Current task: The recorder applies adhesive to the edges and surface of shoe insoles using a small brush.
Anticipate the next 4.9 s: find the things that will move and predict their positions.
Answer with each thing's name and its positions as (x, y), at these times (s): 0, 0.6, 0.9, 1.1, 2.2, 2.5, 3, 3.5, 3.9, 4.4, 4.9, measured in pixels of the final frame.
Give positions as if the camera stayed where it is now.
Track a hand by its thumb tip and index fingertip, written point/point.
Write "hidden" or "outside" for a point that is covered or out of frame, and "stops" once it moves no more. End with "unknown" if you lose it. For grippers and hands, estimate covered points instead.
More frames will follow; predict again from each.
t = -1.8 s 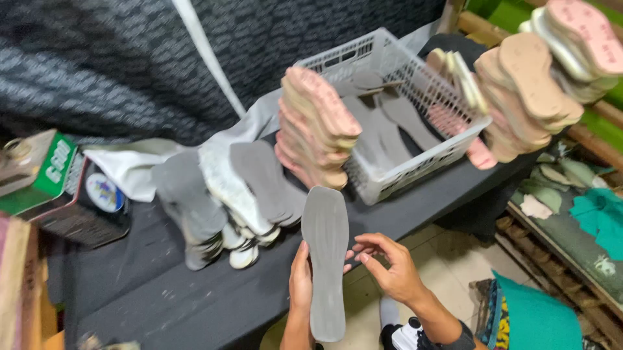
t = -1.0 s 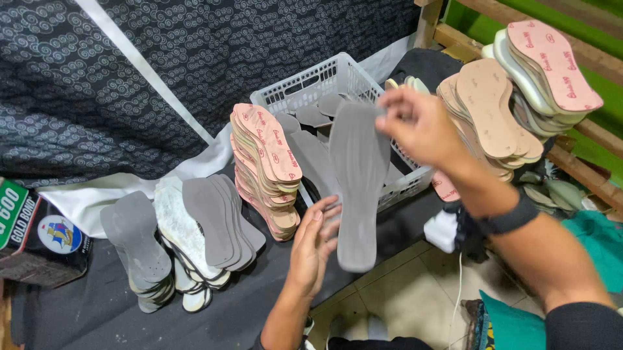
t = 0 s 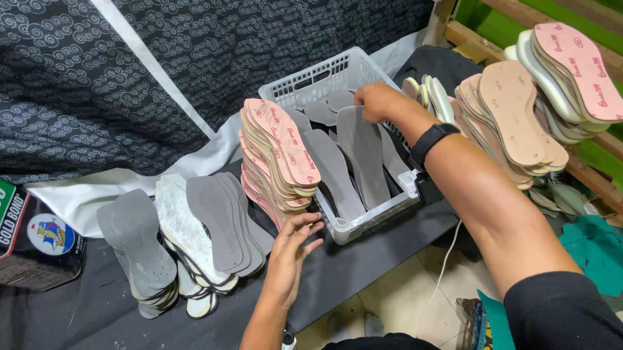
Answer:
gray foam insole: (216, 222) (216, 222) (216, 222) (216, 222) (196, 226) (210, 221) outside outside outside outside outside
left hand: (304, 227)/(315, 218) (307, 234)/(318, 228) (302, 244)/(315, 236) (273, 266)/(286, 257) outside outside outside outside outside outside outside
right hand: (373, 111)/(362, 109) (363, 105)/(346, 95) (353, 103)/(342, 89) (355, 190)/(341, 177) (195, 272)/(227, 250) (216, 248)/(247, 237) outside outside outside outside outside

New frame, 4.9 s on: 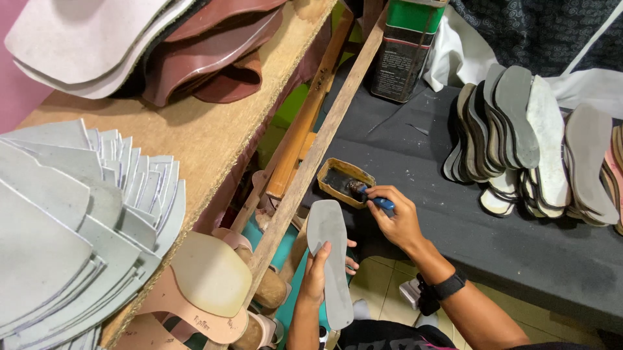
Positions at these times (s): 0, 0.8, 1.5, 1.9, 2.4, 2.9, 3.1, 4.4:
gray foam insole: (332, 262) (336, 266) (355, 271) (370, 268) (392, 274) (395, 274) (404, 273) (494, 259)
small blue-handled glue brush: (372, 196) (395, 194) (402, 201) (442, 217) (454, 238) (490, 264) (489, 250) outside
left hand: (326, 242)/(343, 235) (308, 241)/(349, 234) (326, 244)/(366, 237) (344, 237)/(381, 235) (369, 237)/(406, 248) (376, 235)/(410, 248) (386, 236)/(417, 249) (481, 221)/(512, 219)
right hand: (369, 203)/(370, 194) (399, 199)/(401, 191) (397, 206)/(397, 198) (443, 223)/(446, 215) (449, 259)/(443, 244) (489, 288)/(478, 267) (479, 272)/(477, 257) (602, 313)/(617, 308)

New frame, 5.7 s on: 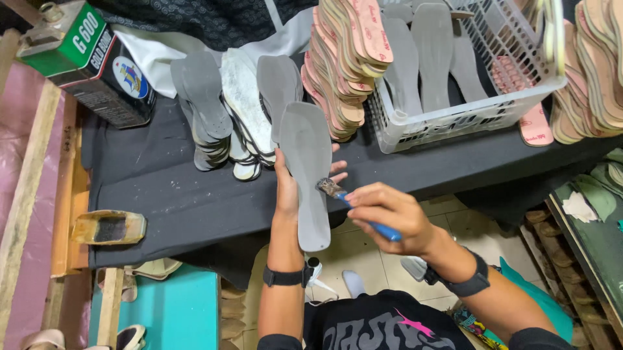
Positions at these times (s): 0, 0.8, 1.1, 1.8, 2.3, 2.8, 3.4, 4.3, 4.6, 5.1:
gray foam insole: (310, 175) (268, 170) (273, 191) (288, 224) (284, 225) (285, 228) (292, 226) (277, 218) (281, 223) (247, 215)
small blue-handled glue brush: (358, 209) (330, 249) (347, 219) (299, 216) (302, 229) (311, 222) (310, 216) (295, 239) (298, 212) (269, 216)
left hand: (274, 148)/(324, 137) (225, 158)/(265, 129) (234, 174)/(277, 152) (255, 199)/(299, 187) (249, 199)/(292, 184) (251, 201)/(294, 186) (263, 198)/(305, 195) (246, 192)/(290, 184) (253, 196)/(293, 190) (206, 195)/(255, 173)
right hand: (358, 216)/(354, 210) (328, 255)/(326, 250) (349, 228)/(342, 224) (299, 225)/(294, 218) (304, 239)/(300, 234) (312, 232)/(306, 225) (307, 229)/(304, 223) (304, 250)/(292, 245) (296, 226)/(292, 222) (270, 228)/(265, 224)

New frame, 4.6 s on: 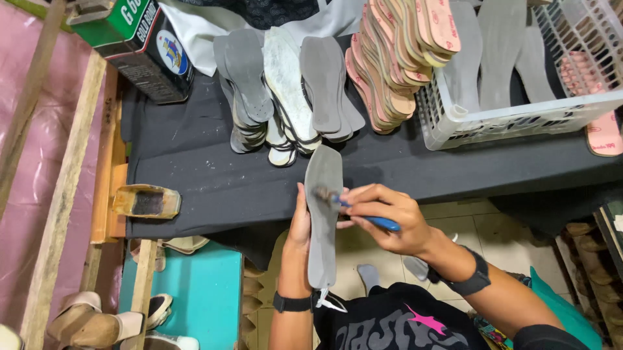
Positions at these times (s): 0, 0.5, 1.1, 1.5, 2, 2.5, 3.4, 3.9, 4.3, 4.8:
gray foam insole: (323, 216) (292, 205) (235, 179) (209, 184) (197, 190) (196, 192) (181, 203) (194, 209) (171, 239) (156, 296)
small blue-handled glue brush: (356, 209) (323, 210) (237, 218) (203, 230) (187, 249) (183, 257) (181, 261) (179, 268) (210, 219) (132, 201)
left hand: (298, 186)/(337, 183) (254, 181)/(302, 162) (201, 155)/(256, 147) (174, 162)/(230, 152) (161, 165)/(218, 156) (160, 166)/(215, 157) (144, 180)/(201, 169) (160, 187)/(212, 174) (135, 220)/(185, 201) (117, 284)/(159, 255)
right hand: (353, 223)/(351, 219) (323, 222)/(320, 218) (241, 224)/(234, 219) (201, 245)/(195, 242) (186, 266)/(177, 261) (180, 270)/(177, 266) (179, 272)/(175, 270) (180, 276)/(170, 269) (210, 218)/(209, 218) (139, 213)/(126, 204)

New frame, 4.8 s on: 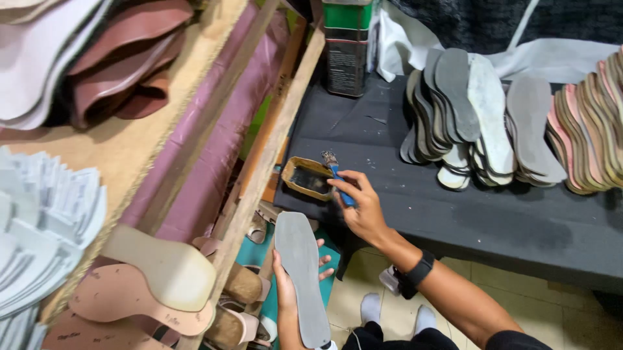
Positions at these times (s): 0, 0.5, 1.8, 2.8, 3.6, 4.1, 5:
gray foam insole: (303, 277) (303, 276) outside outside outside outside outside
small blue-handled glue brush: (338, 179) (321, 183) hidden hidden hidden hidden (304, 181)
left hand: (273, 252)/(308, 237) (271, 253)/(307, 237) outside outside outside outside (507, 227)/(507, 217)
right hand: (338, 192)/(332, 180) (331, 216)/(312, 192) outside outside outside outside outside

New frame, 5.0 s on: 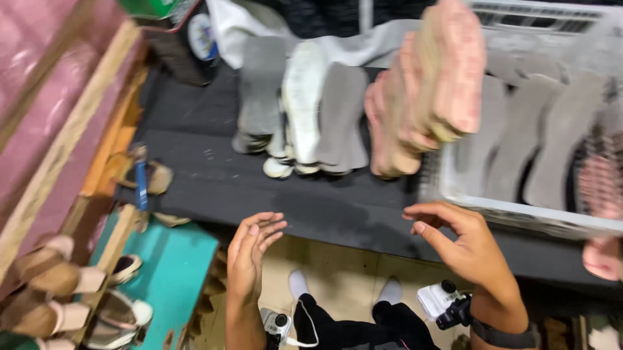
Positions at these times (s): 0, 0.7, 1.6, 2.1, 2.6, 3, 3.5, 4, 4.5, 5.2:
gray foam insole: (336, 115) (336, 115) (336, 115) (336, 115) (336, 115) (336, 115) (336, 115) (343, 105) (340, 103) (277, 163)
small blue-handled glue brush: (141, 178) (141, 178) (167, 172) (177, 167) (173, 166) (248, 147) (437, 212) (452, 225) (443, 215) (403, 202)
left hand: (254, 226)/(270, 215) (140, 198)/(134, 192) (77, 213)/(83, 200) (107, 218)/(116, 215) (133, 207)/(144, 206) (172, 196)/(181, 196) (319, 137)/(315, 129) (353, 127)/(324, 107) (345, 126)/(319, 110) (275, 166)/(288, 167)
right hand: (418, 227)/(410, 212) (205, 189)/(206, 183) (96, 186)/(78, 175) (120, 175)/(114, 168) (117, 168)/(116, 163) (202, 143)/(201, 136) (446, 214)/(444, 203) (475, 219)/(471, 210) (467, 211)/(464, 203) (410, 199)/(406, 188)

